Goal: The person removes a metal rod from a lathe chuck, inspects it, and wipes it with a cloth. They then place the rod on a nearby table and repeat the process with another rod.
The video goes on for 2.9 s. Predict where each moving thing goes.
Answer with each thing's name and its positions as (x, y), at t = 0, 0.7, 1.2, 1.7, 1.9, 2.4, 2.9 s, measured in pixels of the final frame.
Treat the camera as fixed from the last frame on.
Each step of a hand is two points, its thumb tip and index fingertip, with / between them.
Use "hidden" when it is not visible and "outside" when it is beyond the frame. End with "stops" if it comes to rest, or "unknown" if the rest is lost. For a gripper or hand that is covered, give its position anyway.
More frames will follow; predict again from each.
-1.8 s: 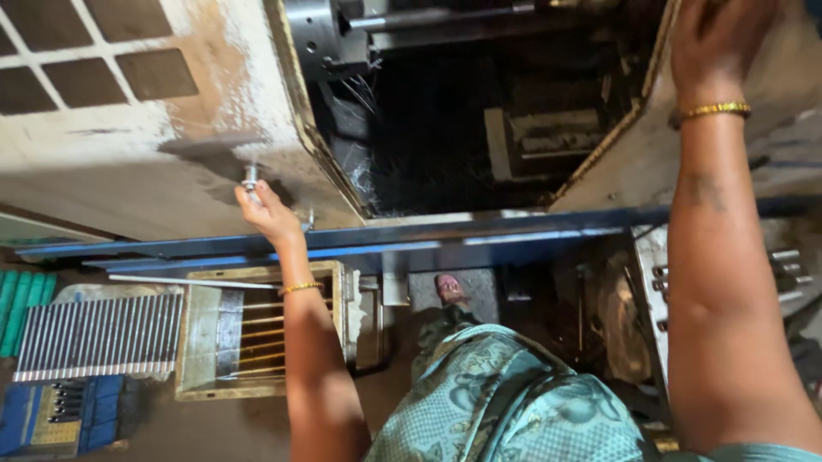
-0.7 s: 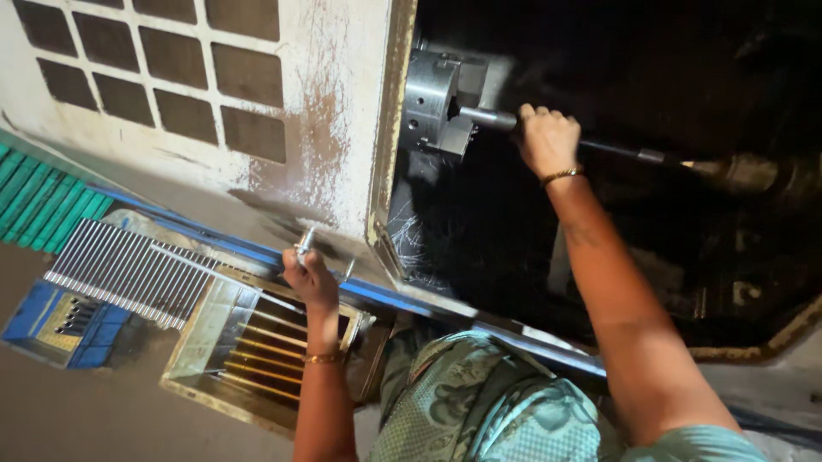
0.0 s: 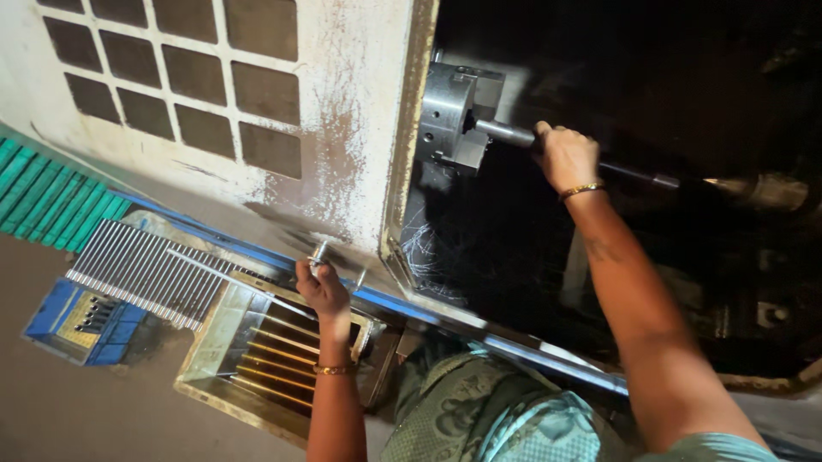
sliding lathe door with grid window: (242, 157) (246, 170) (245, 172) (241, 175) (238, 173) (234, 170) (229, 165)
dark metal rod with machined ends: (574, 155) (611, 168) (606, 170) (588, 168) (589, 165) (587, 167) (579, 167)
left hand: (324, 268)/(325, 269) (322, 280)/(324, 282) (323, 285)/(323, 280) (320, 289)/(321, 285) (318, 288)/(318, 286) (315, 285)/(315, 288) (306, 284)/(311, 284)
right hand: (535, 156)/(543, 140) (602, 152)/(611, 159) (647, 153)/(632, 171) (623, 150)/(610, 166) (620, 151)/(608, 168) (612, 155)/(603, 171) (604, 150)/(595, 159)

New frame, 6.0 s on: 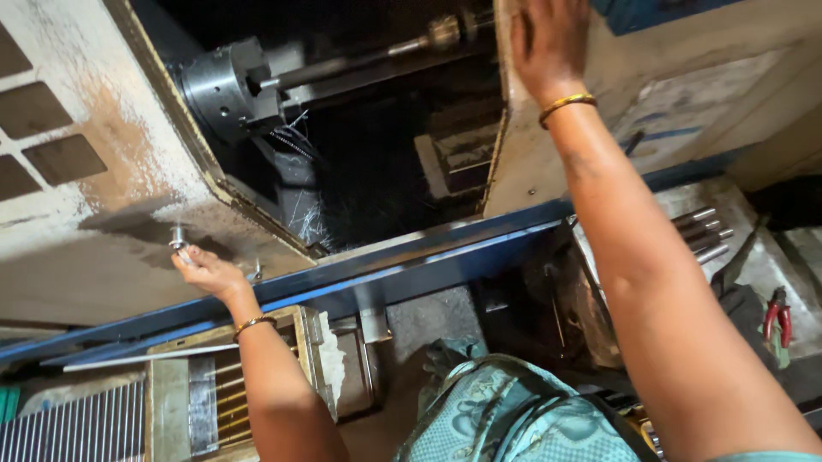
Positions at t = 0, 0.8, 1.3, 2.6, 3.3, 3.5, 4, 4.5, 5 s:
sliding lathe door with grid window: (77, 193) (78, 182) (84, 177) (190, 151) (294, 130) (304, 120) (299, 110) stops
dark grey cloth: (745, 314) (745, 314) (745, 314) (745, 314) (745, 314) (745, 314) (736, 318) (734, 319) outside
left hand: (187, 244)/(195, 249) (171, 226)/(178, 234) (195, 225)/(201, 230) (315, 194)/(312, 195) (364, 180)/(366, 183) (368, 179)/(369, 184) (365, 183)/(366, 189) (369, 178)/(369, 184) (370, 177)/(367, 179)

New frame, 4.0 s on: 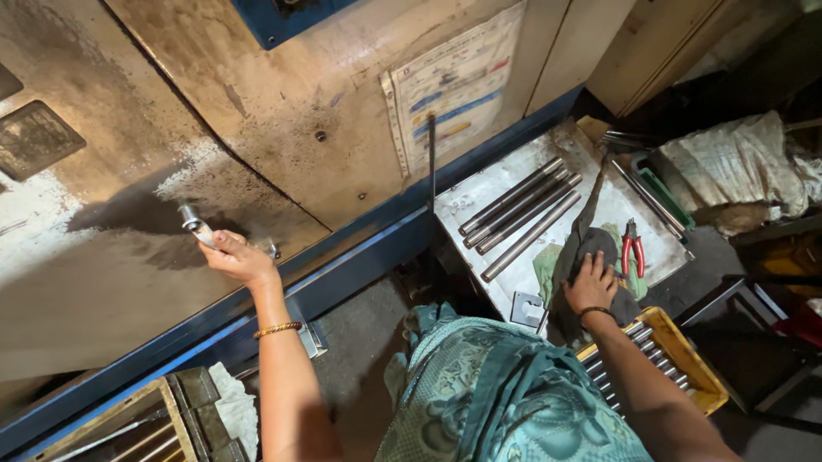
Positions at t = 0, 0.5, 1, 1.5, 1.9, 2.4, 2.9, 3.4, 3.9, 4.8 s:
dark grey cloth: (598, 269) (599, 270) (661, 217) (553, 248) (462, 316) (464, 305) (418, 332) (419, 279) (434, 296) (376, 290)
left hand: (214, 234)/(225, 236) (216, 228)/(226, 231) (216, 226)/(224, 225) (223, 226)/(227, 223) (225, 224)/(229, 223) (246, 231)/(224, 233) (368, 281)/(381, 274) (365, 283)/(377, 266) (373, 279)/(377, 268) (330, 289)/(352, 270)
right hand: (558, 279)/(589, 247) (595, 261)/(613, 260) (699, 201)/(701, 195) (522, 195)/(507, 190) (473, 237)/(457, 240) (495, 219)/(451, 220) (399, 273)/(372, 284) (389, 280)/(395, 243) (421, 263)/(409, 267) (429, 277)/(419, 270)

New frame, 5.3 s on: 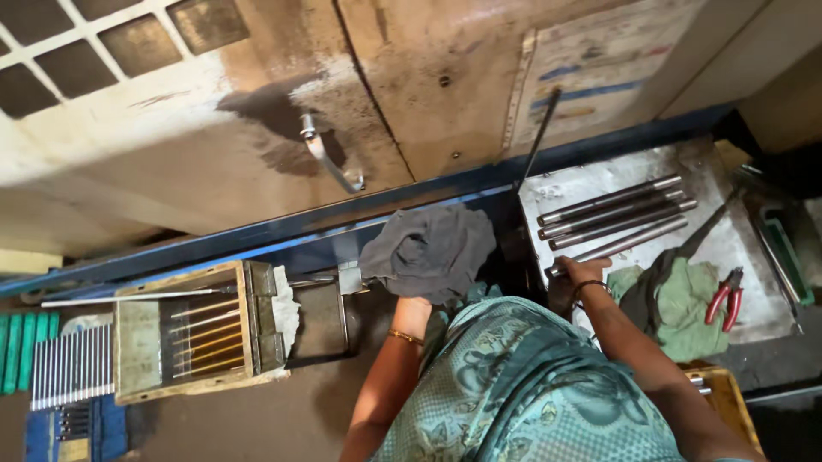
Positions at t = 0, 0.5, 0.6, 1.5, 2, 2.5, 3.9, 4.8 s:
dark grey cloth: (426, 253) (422, 258) (424, 259) (436, 274) (379, 279) (359, 278) (298, 311) (311, 303)
shiny silver metal rod: (619, 246) (636, 253) (646, 261) (367, 325) (341, 374) (330, 376) (275, 421) (262, 440)
left hand: (421, 221)/(438, 210) (419, 231)/(429, 219) (420, 234)/(430, 220) (408, 266)/(408, 253) (354, 269)/(361, 265) (322, 269)/(340, 258) (257, 314)/(278, 287) (273, 307)/(294, 283)
right hand: (557, 253)/(579, 259) (614, 246)/(614, 248) (622, 257)/(621, 260) (452, 339)/(451, 305) (428, 376)/(411, 327) (429, 367)/(434, 337) (441, 351)/(439, 346) (419, 378)/(416, 371)

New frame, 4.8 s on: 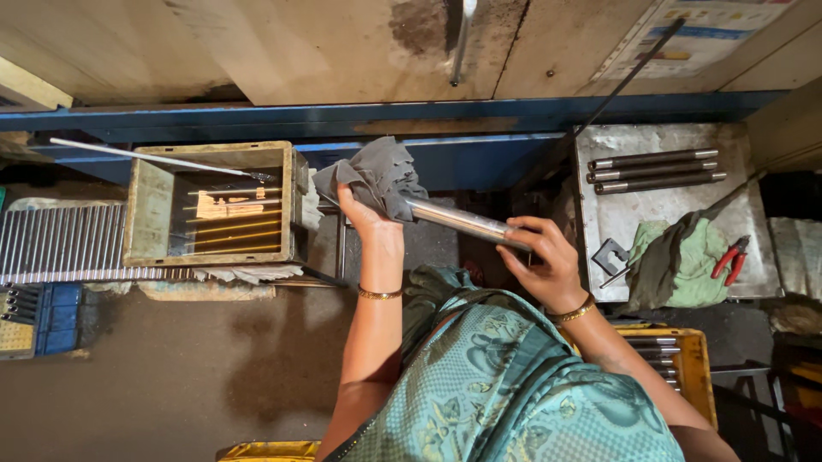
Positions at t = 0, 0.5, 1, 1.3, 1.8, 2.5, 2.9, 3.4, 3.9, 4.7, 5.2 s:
dark grey cloth: (376, 177) (376, 176) (373, 172) (372, 172) (406, 180) (456, 184) (479, 210) (495, 209) (468, 213) (499, 232) (454, 223)
shiny silver metal rod: (430, 212) (434, 211) (434, 209) (434, 210) (446, 222) (437, 191) (435, 185) (432, 169) (436, 176) (563, 212) (592, 210)
left hand: (340, 169)/(362, 153) (338, 170)/(359, 152) (334, 166)/(354, 147) (335, 166)/(354, 149) (366, 160)/(388, 144) (418, 173)/(427, 152) (456, 192)/(461, 171) (484, 197)/(469, 186) (482, 199)/(462, 185) (518, 258)/(509, 222) (501, 241)/(489, 210)
right hand: (501, 246)/(510, 231) (509, 244)/(513, 225) (508, 245)/(514, 224) (506, 248)/(512, 235) (487, 276)/(492, 246) (494, 270)/(506, 232) (519, 262)/(507, 274) (493, 269)/(496, 229) (512, 254)/(512, 184) (678, 169)/(626, 188) (772, 181)/(699, 198)

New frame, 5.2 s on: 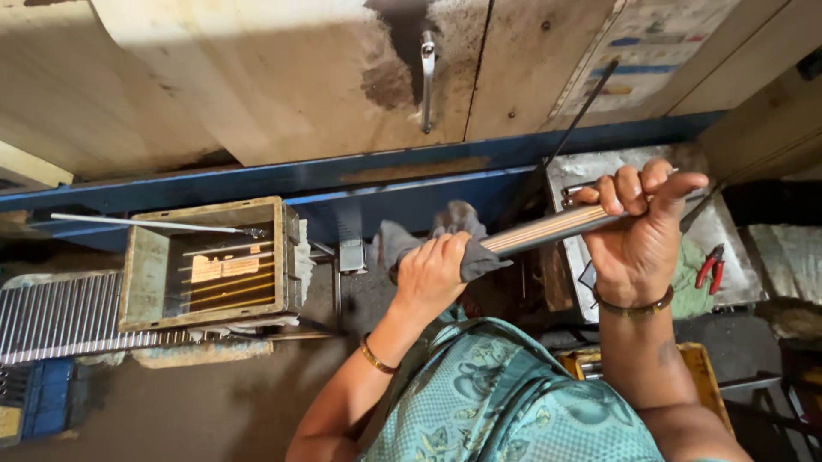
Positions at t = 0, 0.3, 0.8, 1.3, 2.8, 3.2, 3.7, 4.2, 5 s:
dark grey cloth: (437, 250) (462, 286) (433, 234) (492, 261) (465, 247) (473, 253) (471, 253) (472, 259) (604, 261)
shiny silver metal rod: (559, 226) (570, 228) (585, 219) (577, 204) (426, 228) (426, 225) (430, 219) (428, 238) (405, 237)
left hand: (483, 263)/(467, 235) (479, 295)/(472, 253) (463, 259)/(456, 235) (475, 264)/(470, 246) (466, 242)/(456, 230) (478, 252)/(459, 226) (486, 276)/(467, 230) (364, 201)/(379, 181) (309, 201)/(329, 194)
right hand: (705, 185)/(649, 206) (727, 189)/(668, 208) (759, 194)/(698, 206) (757, 204)/(702, 210) (543, 220)/(481, 219) (525, 235)/(481, 214) (482, 300)/(483, 236) (489, 303)/(490, 248) (612, 264)/(617, 253)

